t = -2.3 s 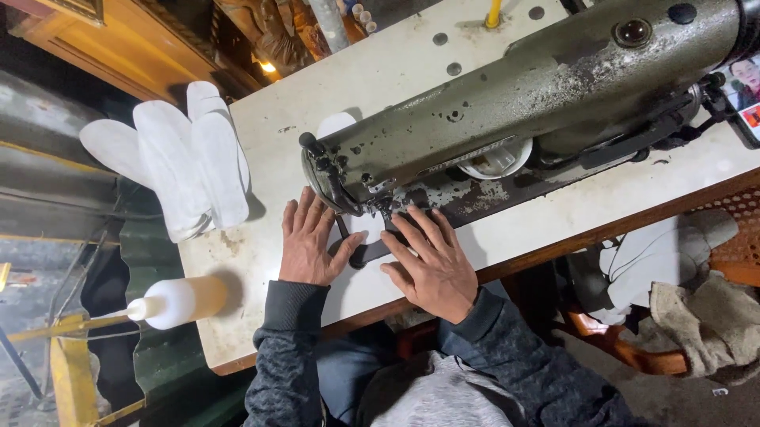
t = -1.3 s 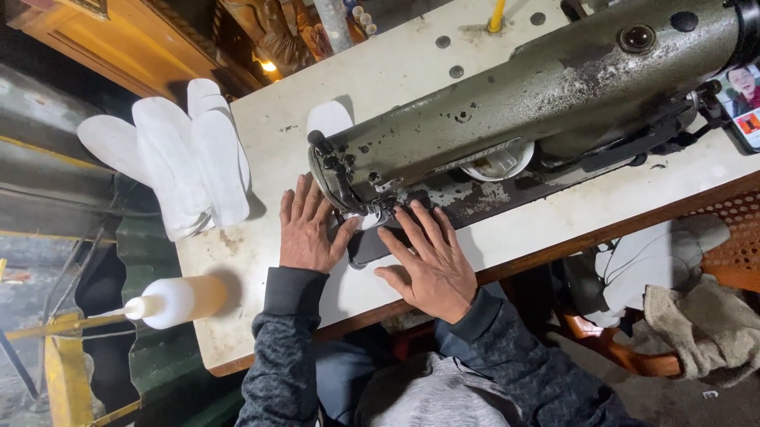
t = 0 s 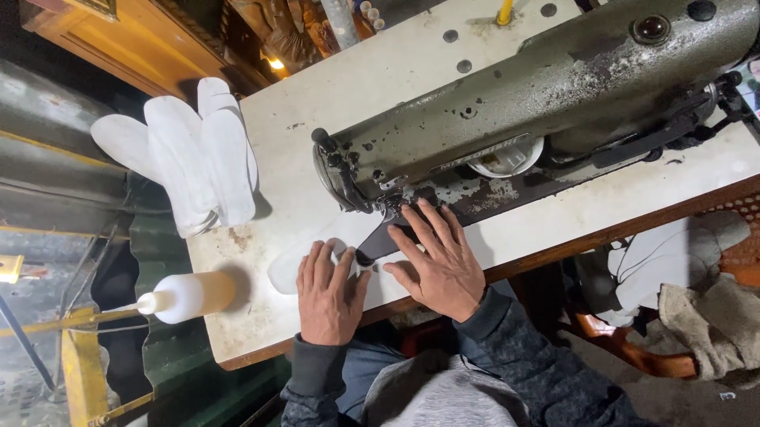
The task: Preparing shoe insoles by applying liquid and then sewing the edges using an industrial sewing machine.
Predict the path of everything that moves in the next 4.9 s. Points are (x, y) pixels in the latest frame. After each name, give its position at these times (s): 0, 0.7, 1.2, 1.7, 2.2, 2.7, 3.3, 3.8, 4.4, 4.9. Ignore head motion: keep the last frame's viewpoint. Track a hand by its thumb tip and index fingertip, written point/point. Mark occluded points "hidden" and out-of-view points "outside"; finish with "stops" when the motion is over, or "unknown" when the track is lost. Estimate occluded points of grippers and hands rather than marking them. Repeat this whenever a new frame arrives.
white shoe insole: (323, 246) (359, 253) (377, 262) (374, 259) (373, 255) (374, 252) (371, 248) (369, 242) (367, 238) (367, 234)
left hand: (369, 273)/(353, 251) (381, 301)/(364, 269) (405, 331)/(388, 292) (391, 329)/(375, 293) (385, 322)/(371, 294) (381, 317)/(370, 292) (379, 311)/(371, 286) (367, 300)/(363, 280) (366, 292)/(360, 273) (369, 289)/(362, 269)

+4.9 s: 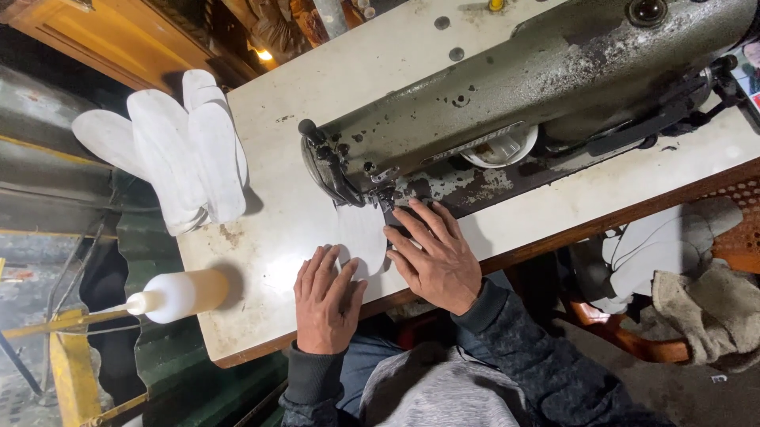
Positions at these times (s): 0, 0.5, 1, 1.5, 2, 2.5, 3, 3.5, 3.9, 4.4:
left hand: (363, 284)/(356, 263) (365, 274)/(361, 256) (366, 267)/(360, 249) (369, 266)/(362, 245) (368, 263)/(361, 244) (366, 257)/(359, 239) (365, 250)/(357, 234) (364, 245)/(353, 227) (370, 241)/(352, 224) (368, 238)/(352, 217)

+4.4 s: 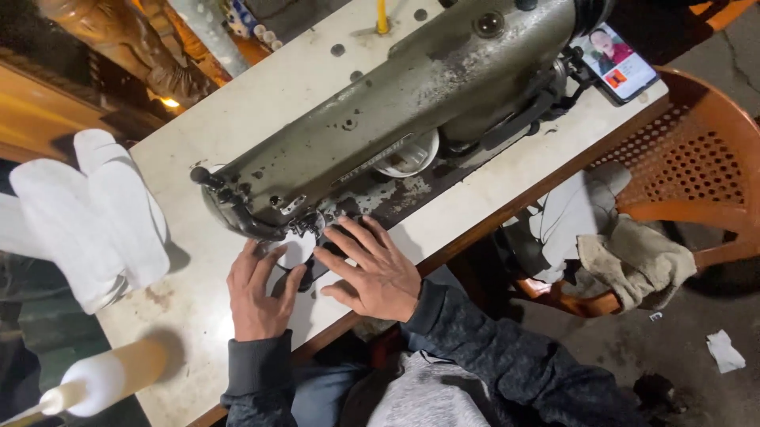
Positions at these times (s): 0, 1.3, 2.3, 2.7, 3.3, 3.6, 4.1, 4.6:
white shoe insole: (291, 247) (228, 228) (243, 265) (256, 276) (265, 274) (274, 281) (291, 288) (302, 282)
left hand: (305, 268)/(284, 252) (309, 259)/(281, 241) (305, 275)/(278, 252) (295, 283)/(269, 265) (278, 322)/(255, 304) (287, 337)/(270, 321) (313, 360)/(302, 337) (339, 347)/(335, 328)

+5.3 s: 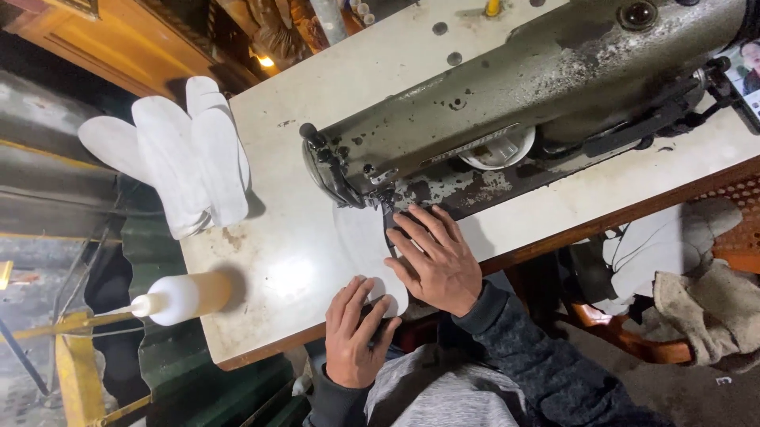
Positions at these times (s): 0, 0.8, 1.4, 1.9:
white shoe insole: (367, 253) (369, 245) (373, 235) (371, 236)
left hand: (397, 322)/(390, 298) (402, 309)/(390, 284) (404, 303)/(394, 276) (403, 292)/(383, 273)
right hand: (388, 262)/(388, 232) (394, 259)/(388, 233) (419, 262)/(410, 237) outside

